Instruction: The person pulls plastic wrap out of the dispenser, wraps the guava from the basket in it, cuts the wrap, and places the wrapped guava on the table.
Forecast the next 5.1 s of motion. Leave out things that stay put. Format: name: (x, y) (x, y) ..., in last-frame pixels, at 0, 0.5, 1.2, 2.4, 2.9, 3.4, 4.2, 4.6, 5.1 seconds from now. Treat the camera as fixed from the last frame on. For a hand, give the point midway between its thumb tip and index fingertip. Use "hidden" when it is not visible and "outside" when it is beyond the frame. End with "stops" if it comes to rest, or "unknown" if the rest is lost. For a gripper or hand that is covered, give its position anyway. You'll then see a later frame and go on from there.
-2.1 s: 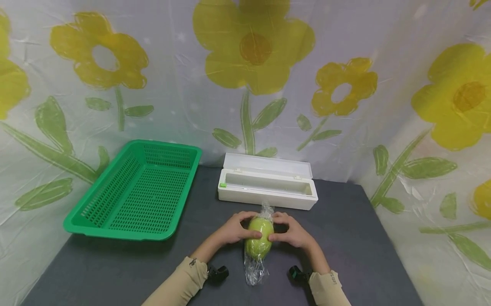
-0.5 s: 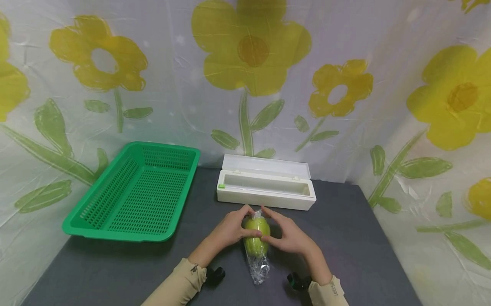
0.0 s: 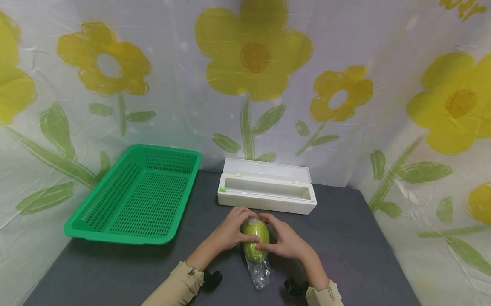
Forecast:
green guava in clear plastic wrap: (255, 240) (255, 238) (255, 237) (254, 237) (251, 239) (250, 238) stops
left hand: (255, 228) (254, 224) (252, 217) (248, 218) (246, 220) (248, 218) (240, 222) (241, 224) (246, 226)

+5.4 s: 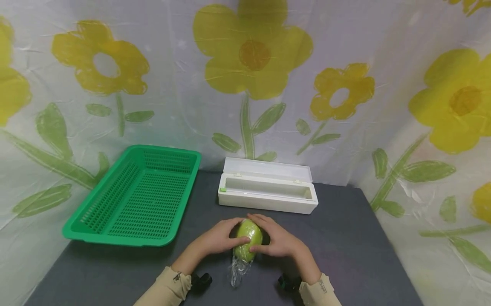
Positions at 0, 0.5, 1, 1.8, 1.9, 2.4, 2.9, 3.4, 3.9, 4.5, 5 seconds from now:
left hand: (245, 228) (248, 227) (242, 224) (237, 244) (235, 241) (238, 232) (240, 223) (242, 218) (249, 216) (250, 220) (246, 218)
right hand: (243, 229) (243, 231) (244, 229) (253, 221) (255, 221) (258, 232) (254, 233) (249, 229) (247, 229) (253, 224) (250, 229)

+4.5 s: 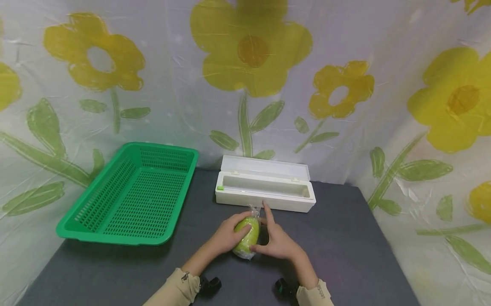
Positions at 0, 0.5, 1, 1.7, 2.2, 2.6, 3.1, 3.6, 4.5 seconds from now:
right hand: (250, 223) (248, 227) (245, 230) (242, 232) (246, 229) (246, 228) (243, 232) stops

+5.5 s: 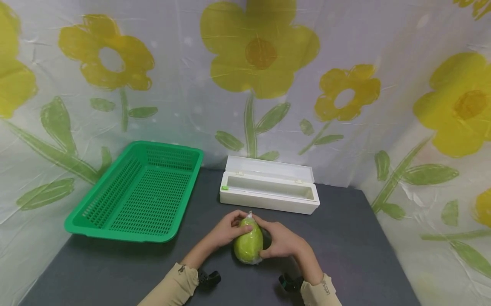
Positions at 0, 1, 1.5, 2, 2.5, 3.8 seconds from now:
left hand: (247, 222) (247, 237) (242, 237) stops

